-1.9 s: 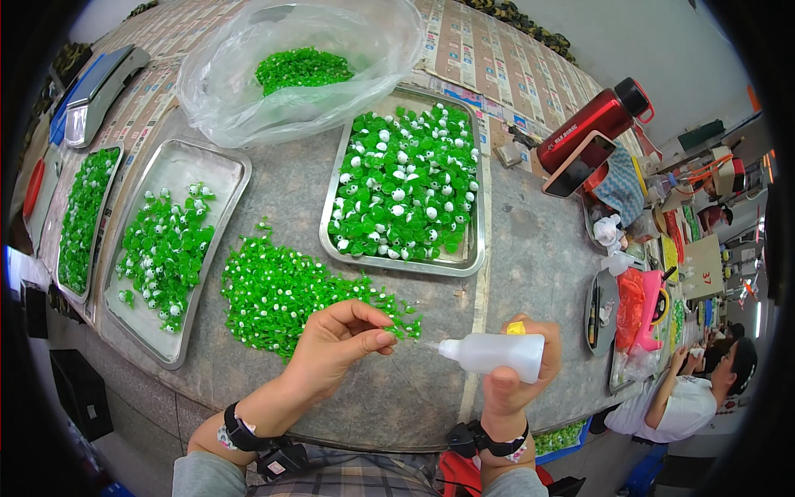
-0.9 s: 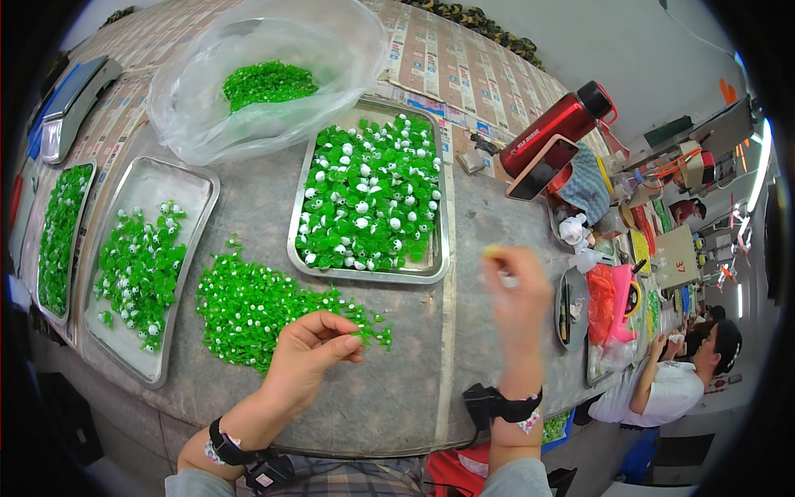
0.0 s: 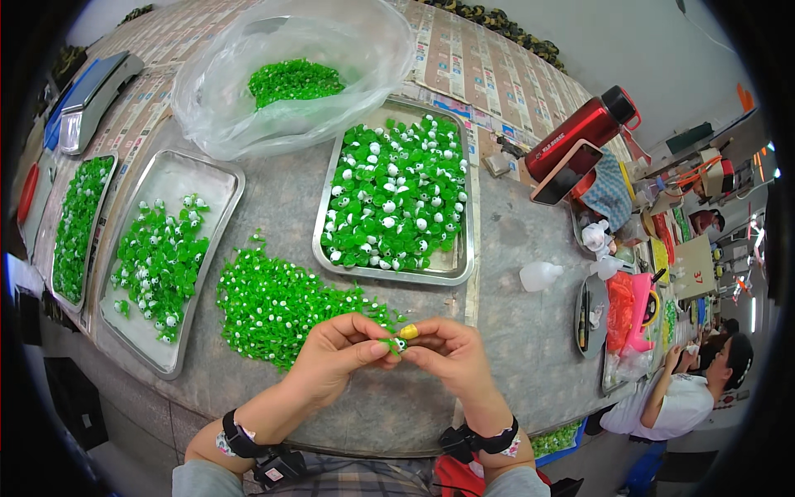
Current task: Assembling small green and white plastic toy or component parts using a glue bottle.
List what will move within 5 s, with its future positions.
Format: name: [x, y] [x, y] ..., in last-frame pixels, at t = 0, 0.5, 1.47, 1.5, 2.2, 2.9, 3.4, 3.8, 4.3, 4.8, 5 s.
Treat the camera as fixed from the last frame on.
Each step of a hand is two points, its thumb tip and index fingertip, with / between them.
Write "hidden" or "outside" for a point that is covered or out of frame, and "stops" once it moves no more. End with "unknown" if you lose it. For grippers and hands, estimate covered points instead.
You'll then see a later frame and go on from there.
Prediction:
translucent white glue bottle: [539, 276] [539, 276] [539, 276] [539, 276] [539, 276] [539, 276] [543, 277] [571, 300] [500, 360] [487, 359] [493, 358]
small green plastic part: hidden hidden hidden hidden hidden [413, 360] [388, 338] stops
left hand: [383, 346]/[381, 338] [383, 341]/[386, 336] [384, 352]/[382, 345] [382, 351]/[380, 344] [316, 301]/[337, 297] [405, 355]/[418, 348] [378, 336]/[389, 327] [382, 343]/[390, 330] [381, 343]/[379, 336] stops
right hand: [409, 354]/[405, 333] [416, 351]/[414, 329] [411, 343]/[401, 328] [412, 340]/[402, 325] [429, 340]/[435, 333] [418, 353]/[422, 342] [544, 280]/[562, 270] [565, 310]/[571, 280] [499, 391]/[512, 342] [484, 378]/[502, 346] [483, 378]/[501, 345]

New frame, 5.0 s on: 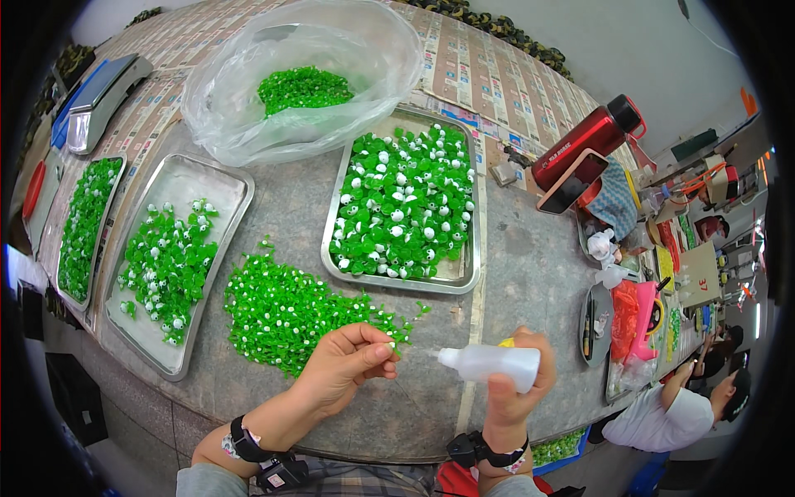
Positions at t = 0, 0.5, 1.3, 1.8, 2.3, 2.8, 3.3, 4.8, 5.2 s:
translucent white glue bottle: [497, 365] [507, 364] [555, 300] [538, 285] stops
white and green round toy piece: hidden hidden hidden hidden [457, 255] [409, 350] [419, 347] [198, 252] hidden
right hand: [486, 385]/[505, 353] [511, 380]/[517, 350] [561, 313]/[566, 294] [537, 288]/[550, 273] [463, 262]/[467, 249] [421, 352]/[416, 335] [422, 355]/[422, 335] [442, 311]/[447, 298] [436, 319]/[441, 315]

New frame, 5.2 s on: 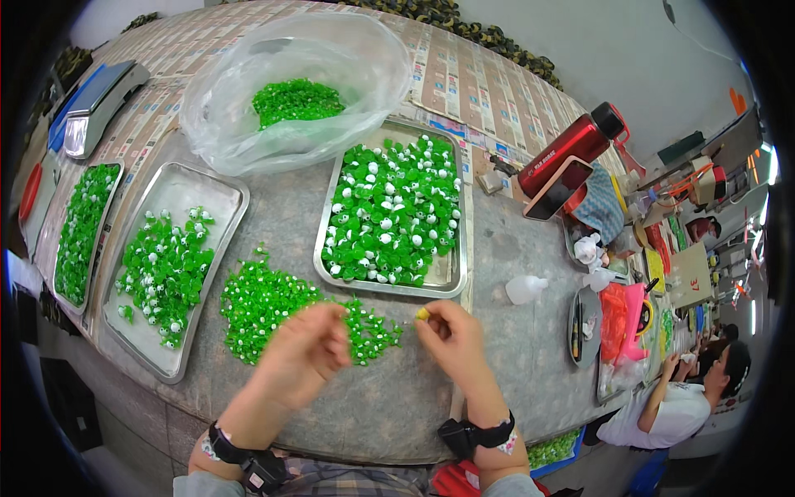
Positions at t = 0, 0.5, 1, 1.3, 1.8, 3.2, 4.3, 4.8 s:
translucent white glue bottle: [524, 290] [524, 290] [536, 287] [506, 337] [477, 372] [474, 367] [526, 290] [526, 290]
small green plastic part: [420, 321] [385, 349] [375, 352] [378, 352] [380, 352] [383, 350] [377, 345] [381, 357]
white and green round toy piece: hidden hidden hidden hidden hidden hidden [425, 263] [393, 344]
left hand: [315, 312]/[336, 312] [371, 346]/[380, 345] [367, 348]/[373, 343] [369, 348]/[371, 344] [371, 352]/[370, 347] [372, 356]/[369, 346] [368, 347]/[368, 340] [375, 360]/[376, 352]
right hand: [424, 322]/[429, 318] [482, 325]/[488, 311] [518, 292]/[534, 277] [506, 360]/[513, 321] [459, 397]/[493, 354] [468, 386]/[490, 348] [434, 273]/[437, 251] [402, 349]/[398, 325]

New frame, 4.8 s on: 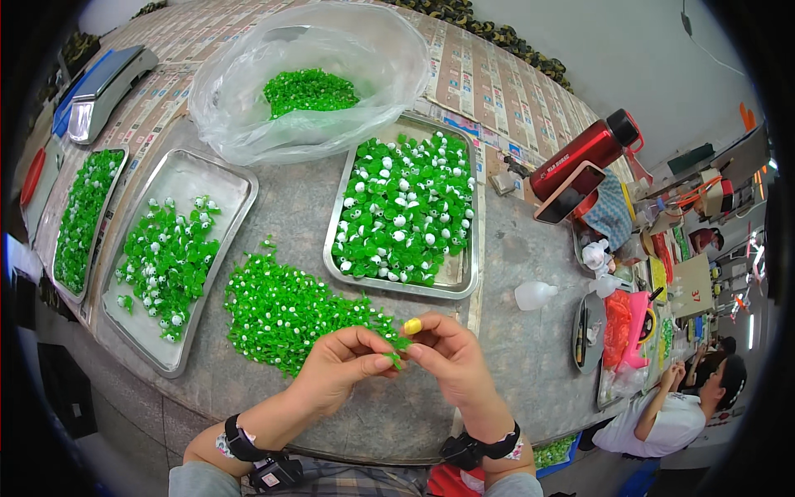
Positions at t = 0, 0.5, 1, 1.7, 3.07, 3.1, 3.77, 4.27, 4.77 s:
translucent white glue bottle: [534, 294] [534, 294] [534, 294] [534, 294] [534, 294] [534, 294] [536, 292] [512, 355] [483, 370]
small green plastic part: hidden hidden hidden hidden [407, 352] [406, 355] [390, 349] stops
left hand: [386, 360]/[386, 352] [381, 355]/[380, 349] [384, 355]/[382, 348] [384, 364]/[381, 356] [396, 353]/[410, 352] [393, 353]/[406, 350] [380, 349]/[385, 342] [380, 354]/[381, 349] unknown
right hand: [413, 350]/[409, 325] [408, 359]/[403, 341] [413, 361]/[410, 345] [408, 358]/[396, 344] [417, 358]/[423, 344] [415, 359]/[421, 346] [525, 297]/[544, 284] [515, 377]/[527, 334] [467, 395]/[501, 351]

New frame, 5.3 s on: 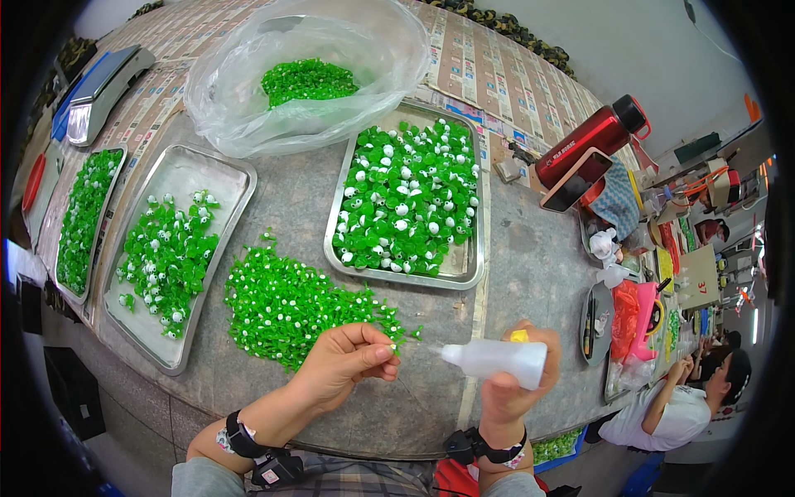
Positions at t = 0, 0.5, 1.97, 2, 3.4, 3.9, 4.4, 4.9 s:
translucent white glue bottle: [501, 362] [494, 364] [539, 287] stops
white and green round toy piece: hidden hidden [443, 305] [436, 319] [408, 347] [404, 349] [403, 348] hidden
left hand: [384, 348]/[387, 348] [385, 352]/[383, 342] [385, 352]/[385, 343] [386, 354]/[387, 344] [377, 339]/[383, 334] [386, 352]/[385, 343] [385, 358]/[383, 350] [157, 261]/[165, 247]
right hand: [496, 384]/[517, 341] [498, 389]/[512, 344] [451, 307]/[451, 290] [448, 323]/[448, 305] [413, 357]/[411, 338] [412, 358]/[410, 340] [409, 352]/[400, 335] [422, 336]/[427, 324]

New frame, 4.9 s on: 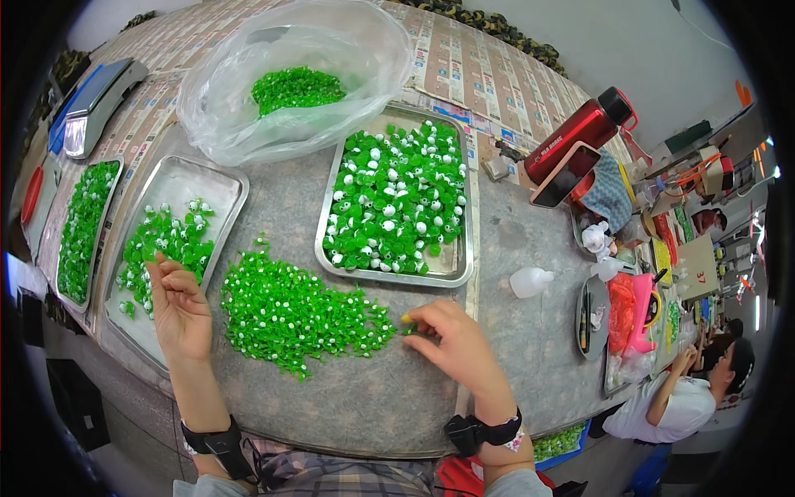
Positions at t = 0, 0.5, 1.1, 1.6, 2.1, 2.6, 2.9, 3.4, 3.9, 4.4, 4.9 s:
translucent white glue bottle: [529, 282] [529, 282] [530, 281] [532, 333] [485, 362] [487, 356] [493, 357] [482, 358] [544, 275] [537, 279] [529, 284]
small green plastic part: [407, 329] [395, 333] [377, 338] [381, 346] [382, 345] [383, 345] [383, 344] [384, 341] [380, 335] stops
left hand: [153, 269]/[160, 255] [399, 365]/[403, 341] [369, 338]/[379, 326] [373, 343]/[376, 338] unknown
right hand: [414, 335]/[419, 323] [406, 356]/[406, 346] [523, 286]/[538, 274] [529, 359]/[541, 317] [465, 391]/[501, 344] [480, 385]/[505, 337] [483, 381]/[511, 337] [475, 380]/[499, 337] [538, 283]/[547, 266] [476, 277]/[485, 267] [434, 286]/[439, 275]

